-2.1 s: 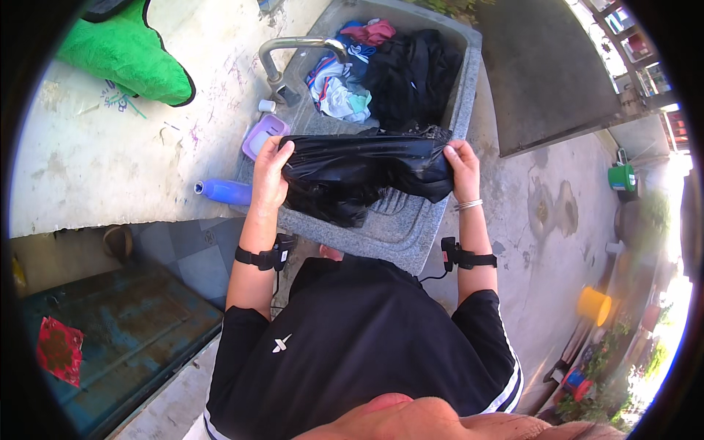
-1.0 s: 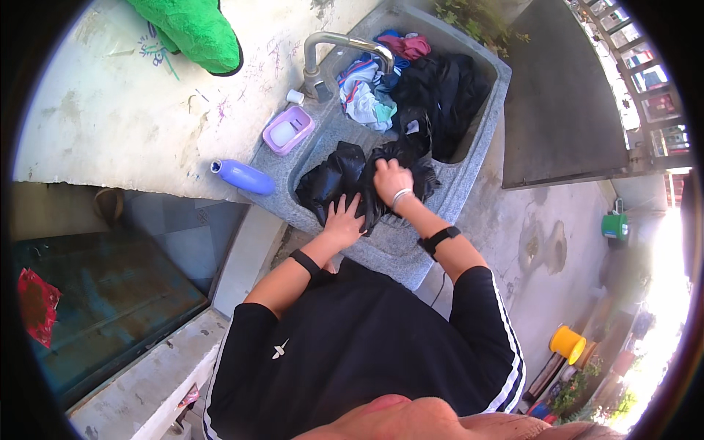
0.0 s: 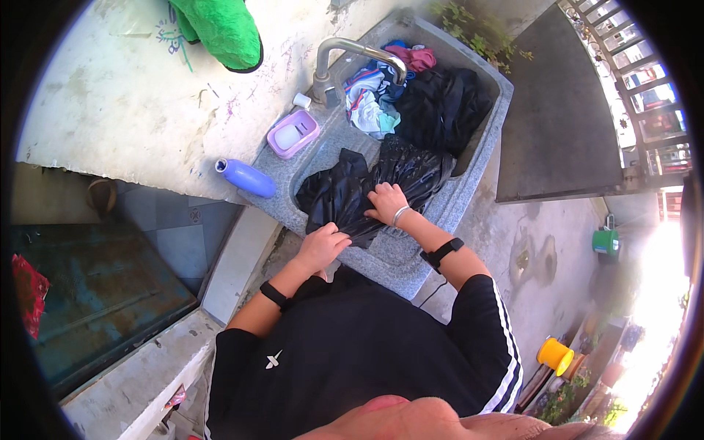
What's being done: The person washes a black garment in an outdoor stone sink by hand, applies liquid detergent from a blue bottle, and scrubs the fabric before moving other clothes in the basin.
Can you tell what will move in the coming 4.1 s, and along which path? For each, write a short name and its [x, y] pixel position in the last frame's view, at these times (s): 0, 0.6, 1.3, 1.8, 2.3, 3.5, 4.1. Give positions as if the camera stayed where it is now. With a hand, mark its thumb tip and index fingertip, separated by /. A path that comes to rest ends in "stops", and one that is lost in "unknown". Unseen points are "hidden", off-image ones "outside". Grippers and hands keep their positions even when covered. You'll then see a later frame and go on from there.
wet black garment: [368, 187] [370, 195] [371, 182] [379, 182] [380, 195] [382, 190] [379, 189]
left hand: [347, 246]/[349, 228] [326, 190]/[321, 179] [370, 176]/[382, 178] [369, 172]/[384, 185] [374, 188]/[380, 192] [362, 223]/[365, 199] [360, 182]/[377, 185]
right hand: [370, 209]/[378, 194] [413, 194]/[414, 182] [380, 178]/[383, 171] [362, 202]/[371, 195] [405, 163]/[405, 171] [411, 219]/[423, 207] [355, 205]/[360, 194]

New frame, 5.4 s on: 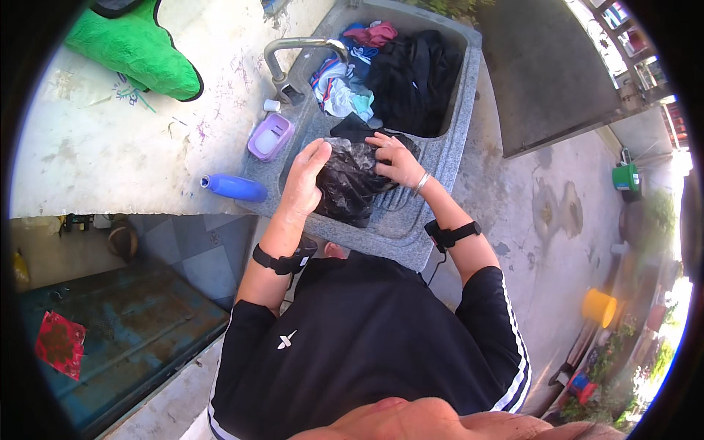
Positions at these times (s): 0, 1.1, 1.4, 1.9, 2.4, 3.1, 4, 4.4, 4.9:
wet black garment: [352, 174] [344, 162] [359, 151] [345, 163] [350, 154] [396, 153] [370, 162] [372, 159] [348, 164]
left hand: [321, 146]/[331, 151] [296, 134]/[311, 126] [311, 130]/[319, 118] [299, 143]/[297, 140] [298, 164]/[291, 168] [376, 175]/[370, 145] [319, 210]/[309, 185] [373, 196]/[365, 161] [285, 183]/[288, 173]
right hand: [376, 163]/[378, 157] [375, 165]/[386, 164] [342, 181]/[347, 158] [364, 196]/[372, 172] [391, 157]/[386, 148] [400, 195]/[409, 174] [439, 149]/[453, 136] [401, 180]/[410, 175] [465, 167]/[470, 160]

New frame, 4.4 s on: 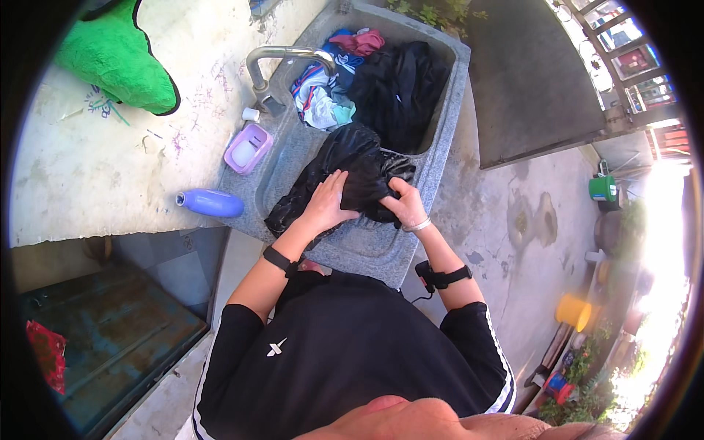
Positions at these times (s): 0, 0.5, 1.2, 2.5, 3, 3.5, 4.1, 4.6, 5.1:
wet black garment: [352, 176] [327, 181] [320, 182] [319, 190] [323, 187] [316, 187] [316, 183] [311, 189] [322, 180]
left hand: [351, 214]/[345, 177] [262, 199]/[265, 188] [304, 173]/[305, 157] [285, 164]/[296, 163] [284, 172]/[288, 175] [260, 170]/[265, 165] [284, 178]/[288, 171] [259, 188]/[261, 174] [285, 179]/[302, 172]
right hand: [381, 199]/[390, 194] [445, 186]/[450, 179] [367, 188]/[370, 168] [328, 174]/[335, 148] [369, 134]/[366, 143] [343, 171]/[350, 162] [324, 209]/[339, 201] [343, 177]/[346, 171] [316, 220]/[313, 203]

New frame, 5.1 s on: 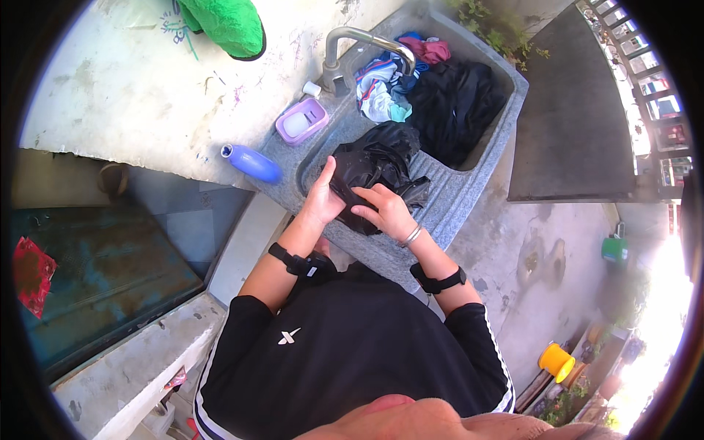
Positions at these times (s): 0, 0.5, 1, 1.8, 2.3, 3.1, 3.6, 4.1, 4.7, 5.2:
wet black garment: [372, 170] [354, 177] [356, 183] [351, 194] [359, 167] [356, 186] [356, 189] [352, 187] [360, 195] [370, 164]
blue detergent bottle: [253, 164] [253, 164] [253, 164] [253, 164] [253, 164] [344, 153] [355, 180] [355, 172] [267, 153] [270, 149]
left hand: [336, 159]/[353, 158] [327, 158]/[342, 156] [321, 163]/[336, 164] [314, 162]/[329, 164] [314, 173]/[322, 169] [311, 163]/[329, 161] [323, 159]/[336, 157] [320, 161]/[329, 157] [328, 185]/[326, 173] [320, 187]/[321, 178]
right hand: [357, 208]/[358, 190] [354, 156]/[356, 154] [350, 161]/[360, 166] [310, 169]/[315, 157] [277, 188]/[286, 163] [387, 175]/[383, 148] [399, 203]/[399, 184] [395, 189]/[395, 161] [298, 166]/[294, 144] [289, 165]/[292, 146]

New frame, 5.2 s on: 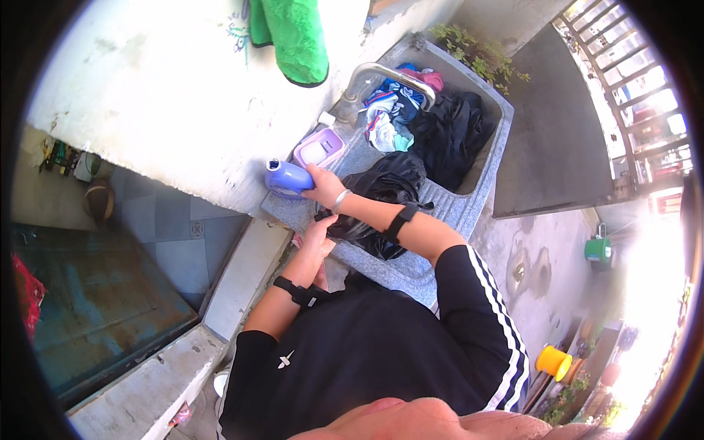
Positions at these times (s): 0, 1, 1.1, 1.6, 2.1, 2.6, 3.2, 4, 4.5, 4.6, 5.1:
wet black garment: [383, 192] [399, 216] [415, 212] [397, 216] [410, 214] [410, 204] [409, 205] [399, 212] [399, 215] [399, 213] [395, 207]
left hand: [337, 215]/[335, 207] [386, 175]/[399, 181] [384, 171]/[394, 183] [388, 173]/[399, 180] [388, 178]/[393, 189] [385, 176]/[392, 188] [376, 168]/[387, 186] [394, 179]/[407, 187] [388, 170]/[400, 178] [386, 174]/[394, 179] [388, 188]/[398, 190]
right hand: [305, 195]/[308, 176] [393, 176]/[397, 180] [384, 182]/[391, 187] [392, 177]/[396, 180] [419, 171]/[427, 164] [383, 191]/[390, 192] [373, 193]/[379, 188] [396, 185]/[399, 186] [398, 202]/[403, 185] [402, 207]/[407, 189] [413, 183]/[412, 172]

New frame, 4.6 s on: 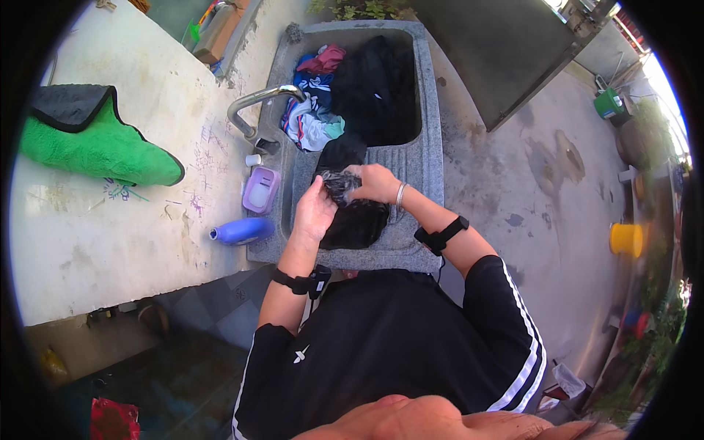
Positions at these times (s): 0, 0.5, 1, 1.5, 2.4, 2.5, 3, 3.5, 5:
wet black garment: [350, 200] [349, 194] [348, 185] [347, 197] [352, 185] [342, 194] [348, 201] [342, 190] [345, 183]
left hand: [312, 177]/[327, 174] [334, 181]/[345, 176] [330, 180]/[342, 174] [333, 177]/[344, 174] [324, 170]/[328, 169] [323, 176]/[336, 173] [332, 179]/[346, 175] [313, 165]/[332, 161] [324, 175]/[337, 175]
right hand: [348, 194]/[348, 173] [348, 165]/[343, 155] [330, 197]/[328, 186] [336, 178]/[342, 175] [366, 145]/[359, 133] [338, 182]/[328, 169] [333, 164]/[342, 169] [343, 167]/[342, 162] [323, 199]/[334, 197]

